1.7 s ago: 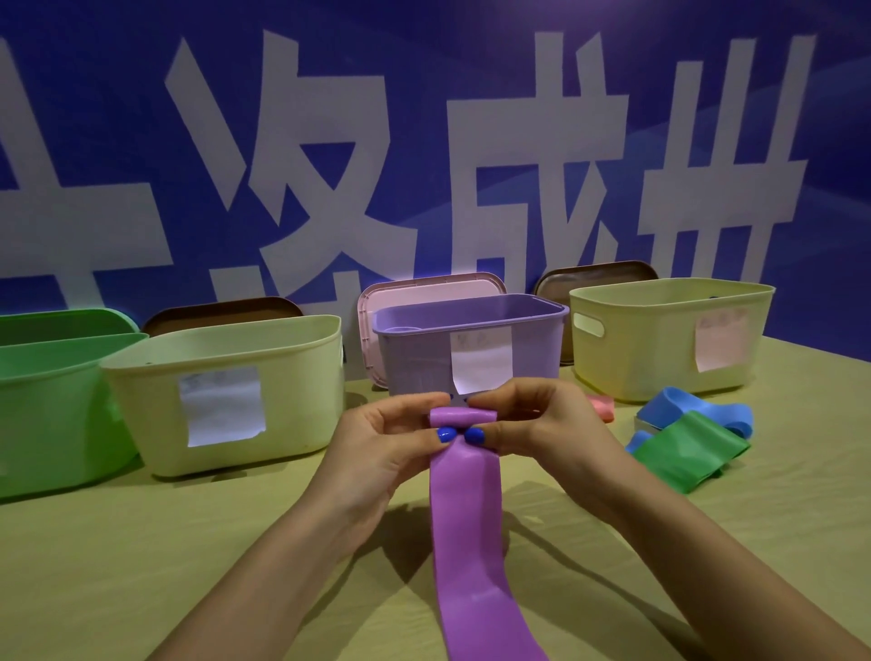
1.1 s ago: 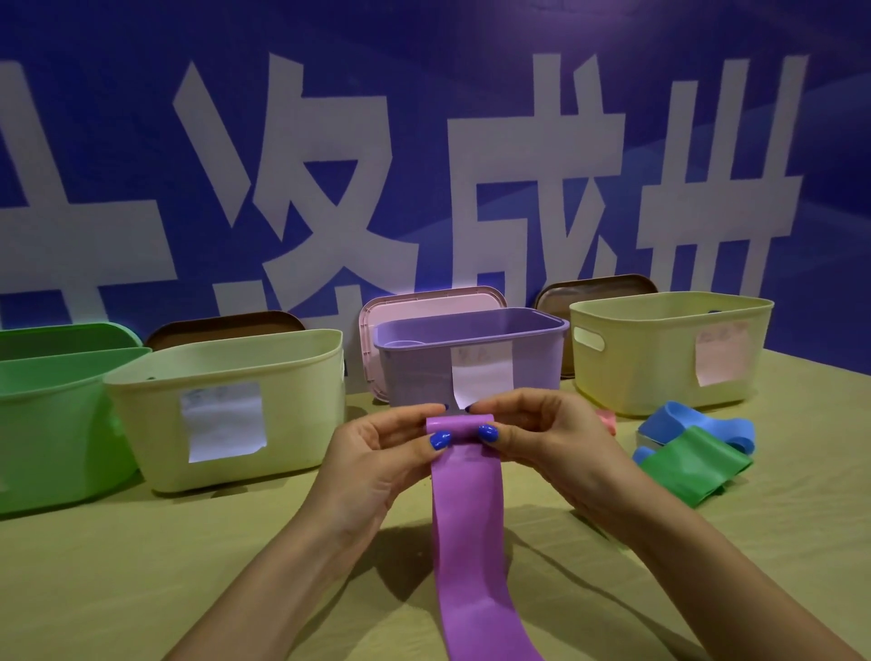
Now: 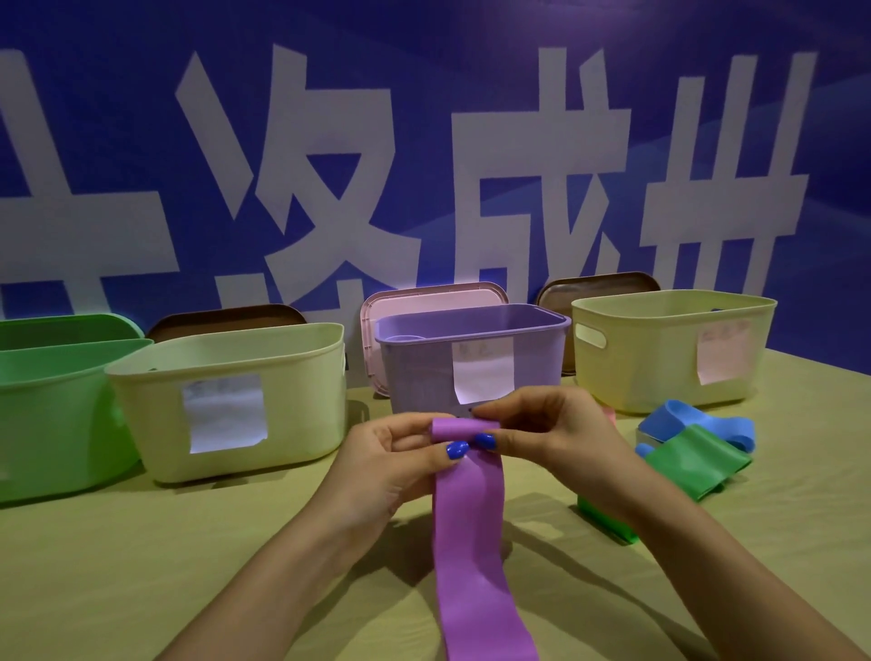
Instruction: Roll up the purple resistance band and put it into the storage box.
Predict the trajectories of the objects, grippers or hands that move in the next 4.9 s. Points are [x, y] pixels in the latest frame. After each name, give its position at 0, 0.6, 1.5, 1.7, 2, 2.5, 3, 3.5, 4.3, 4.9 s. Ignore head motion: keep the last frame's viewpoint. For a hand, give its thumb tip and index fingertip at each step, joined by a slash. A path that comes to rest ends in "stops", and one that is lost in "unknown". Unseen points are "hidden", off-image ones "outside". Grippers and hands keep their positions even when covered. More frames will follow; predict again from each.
purple resistance band: [471, 537] [450, 539] [440, 494] [443, 497] [441, 494] [438, 485] [439, 495] [449, 487] [460, 449] [466, 432]
left hand: [464, 450]/[469, 424] [472, 450]/[431, 412] [458, 460]/[475, 496] [481, 453]/[486, 495] [482, 442]/[484, 476] [472, 497]/[480, 491] [461, 475]/[478, 488] [483, 456]/[485, 493] [445, 487]/[458, 460] [447, 426]/[459, 415]
right hand: [477, 440]/[470, 411] [470, 446]/[439, 430] [483, 460]/[457, 452] [478, 479]/[463, 453] [458, 484]/[444, 431] [477, 451]/[458, 433] [467, 461]/[455, 445] [451, 507]/[466, 445] [494, 436]/[472, 422] [502, 444]/[468, 415]

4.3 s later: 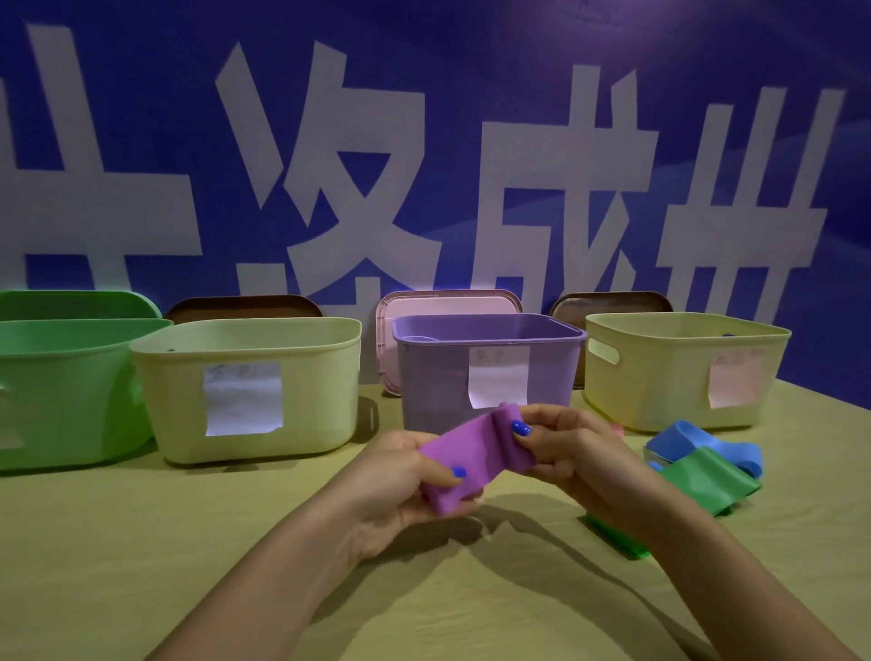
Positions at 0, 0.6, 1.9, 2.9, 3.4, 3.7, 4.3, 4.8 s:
purple resistance band: [476, 452] [487, 436] [497, 458] [473, 439] [511, 474] [518, 480] [484, 451] [500, 313]
left hand: [460, 489]/[473, 463] [469, 428]/[481, 418] [517, 475]/[512, 454] [478, 463]/[476, 418] [505, 464]/[524, 454] [514, 484]/[532, 474] [481, 478]/[488, 445] [424, 453]/[437, 439]
right hand: [512, 442]/[491, 426] [522, 450]/[488, 419] [453, 510]/[460, 457] [474, 456]/[456, 444] [489, 439]/[509, 447] [495, 452]/[523, 453] [478, 451]/[478, 437] [495, 301]/[507, 294]

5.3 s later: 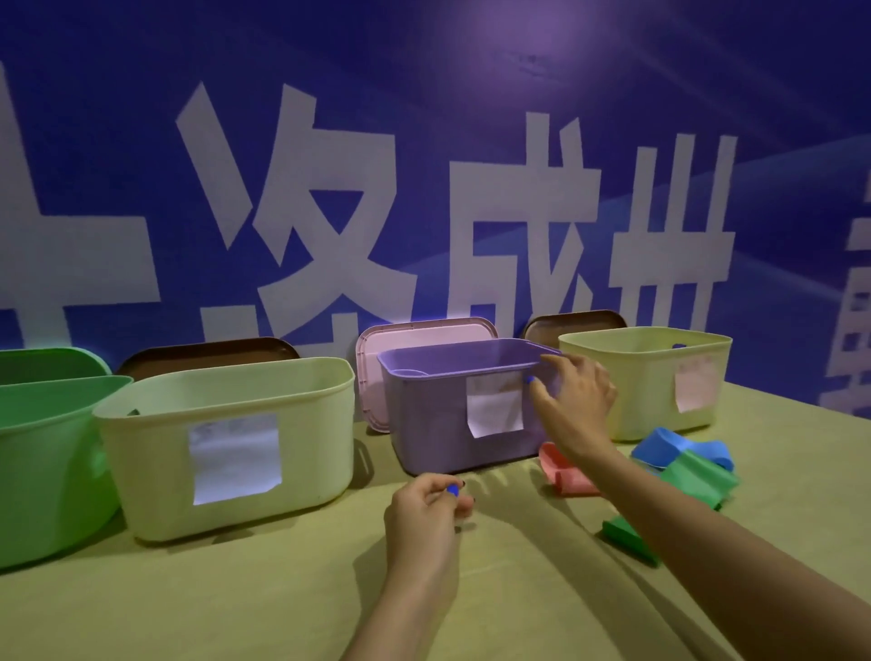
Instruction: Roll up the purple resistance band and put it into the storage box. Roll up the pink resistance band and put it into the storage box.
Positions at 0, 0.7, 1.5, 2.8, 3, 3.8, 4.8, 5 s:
pink resistance band: [563, 472] [580, 464] [529, 475] [477, 455] [482, 462] [492, 495] [486, 475] [478, 468]
left hand: [449, 501]/[468, 489] [453, 501]/[472, 493] [450, 458]/[500, 504] [367, 450]/[367, 435] [359, 455]/[363, 441] [349, 474]/[345, 456] [447, 443]/[456, 427] [430, 423]/[432, 396]
right hand: [533, 373]/[543, 350] [565, 489]/[569, 479] [516, 465]/[514, 458] [577, 429]/[568, 427] [582, 427]/[577, 431] [592, 422]/[590, 412] [511, 452]/[498, 435] [510, 467]/[488, 483]

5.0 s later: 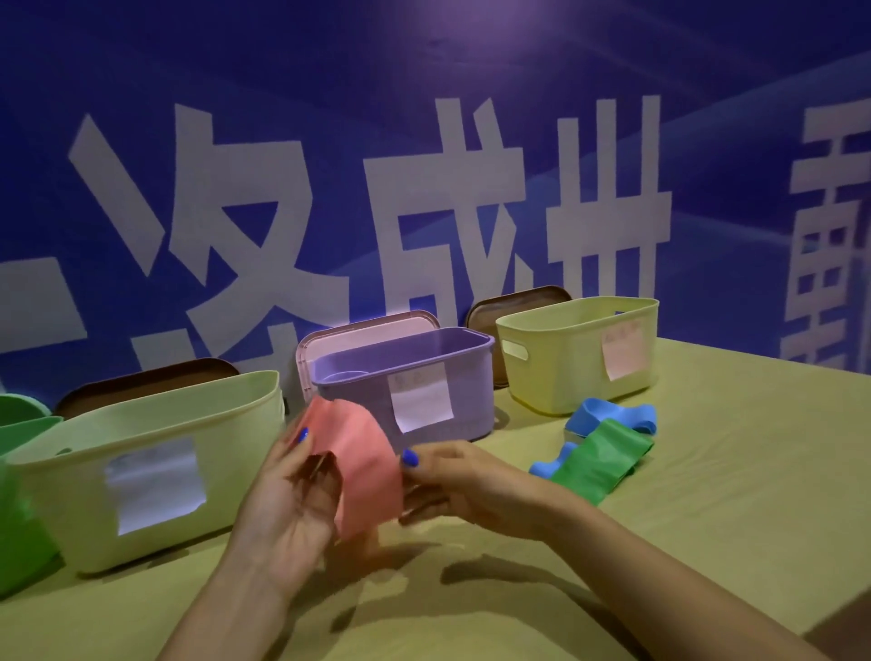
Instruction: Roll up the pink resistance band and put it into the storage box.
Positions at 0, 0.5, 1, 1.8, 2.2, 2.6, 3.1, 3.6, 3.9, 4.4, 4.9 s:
pink resistance band: [359, 470] [411, 564] [404, 586] [406, 567] [408, 571] [408, 569] [417, 574] [414, 572] [403, 569] [405, 564] [406, 573]
left hand: [322, 431]/[326, 403] [299, 454]/[307, 432] [313, 466]/[319, 444] [406, 463]/[412, 463] [398, 449]/[415, 478] [406, 463]/[422, 474] [416, 476]/[425, 473] [416, 482]/[424, 467] [414, 483]/[417, 464] [406, 479]/[418, 460] [402, 497]/[403, 480]
right hand: [392, 464]/[377, 481] [407, 562]/[366, 553] [408, 560]/[409, 572] [414, 444]/[400, 454] [410, 455]/[401, 468] [413, 462]/[406, 467] [418, 470]/[411, 471] [419, 468]/[414, 468] [416, 473]/[416, 468] [419, 471]/[420, 475] [417, 485]/[406, 488]

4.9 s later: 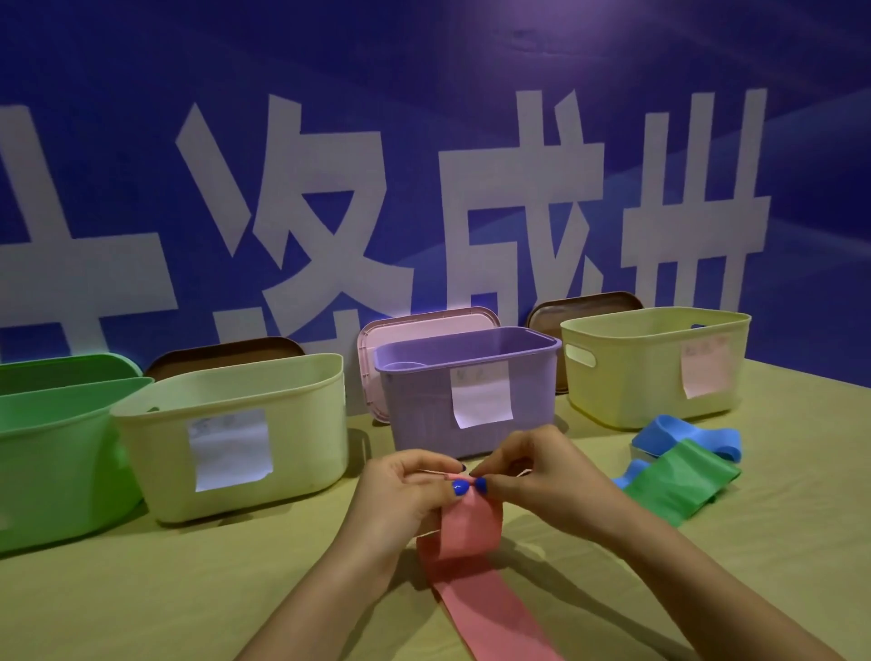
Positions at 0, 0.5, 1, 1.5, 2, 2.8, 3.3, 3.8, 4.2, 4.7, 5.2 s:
left hand: [465, 493]/[467, 476] [458, 481]/[469, 466] [460, 477]/[462, 452] [471, 485]/[483, 468] [469, 477]/[469, 452] [469, 476]/[478, 468] [468, 466]/[474, 448] [466, 473]/[470, 451] [466, 472]/[461, 442] [459, 476]/[458, 447] [464, 482]/[463, 465]
right hand: [479, 483]/[468, 484] [478, 473]/[470, 475] [481, 487]/[481, 480] [485, 490]/[484, 477] [482, 473]/[475, 464] [481, 490]/[481, 471] [482, 460]/[466, 460] [478, 464]/[468, 454] [475, 462]/[465, 457] [473, 474]/[466, 464] [471, 475]/[462, 468]

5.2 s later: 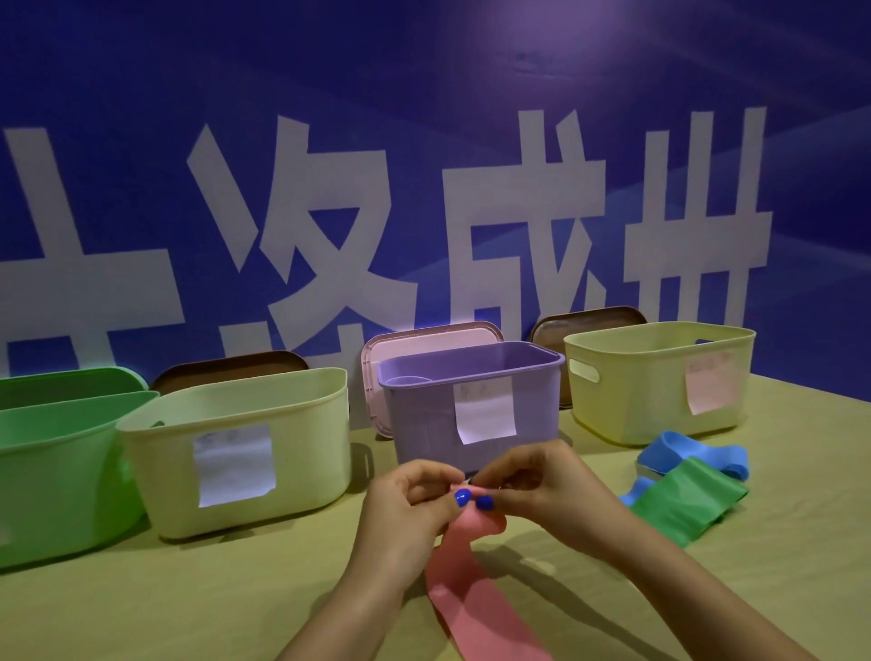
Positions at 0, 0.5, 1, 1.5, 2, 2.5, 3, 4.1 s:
pink resistance band: [463, 575] [466, 577] [465, 586] [452, 571] [437, 540] [451, 546] stops
left hand: [467, 500]/[466, 483] [462, 512]/[437, 471] [475, 514]/[453, 482] [492, 513]/[481, 502] [471, 483]/[482, 487] [486, 486]/[478, 503] [473, 480]/[475, 490] [478, 474]/[480, 498]
right hand: [474, 493]/[466, 486] [478, 496]/[461, 468] [471, 510]/[451, 505] [490, 492]/[476, 489] [481, 508]/[466, 497] [468, 527]/[474, 516] [468, 486]/[451, 486] [466, 495]/[469, 485]

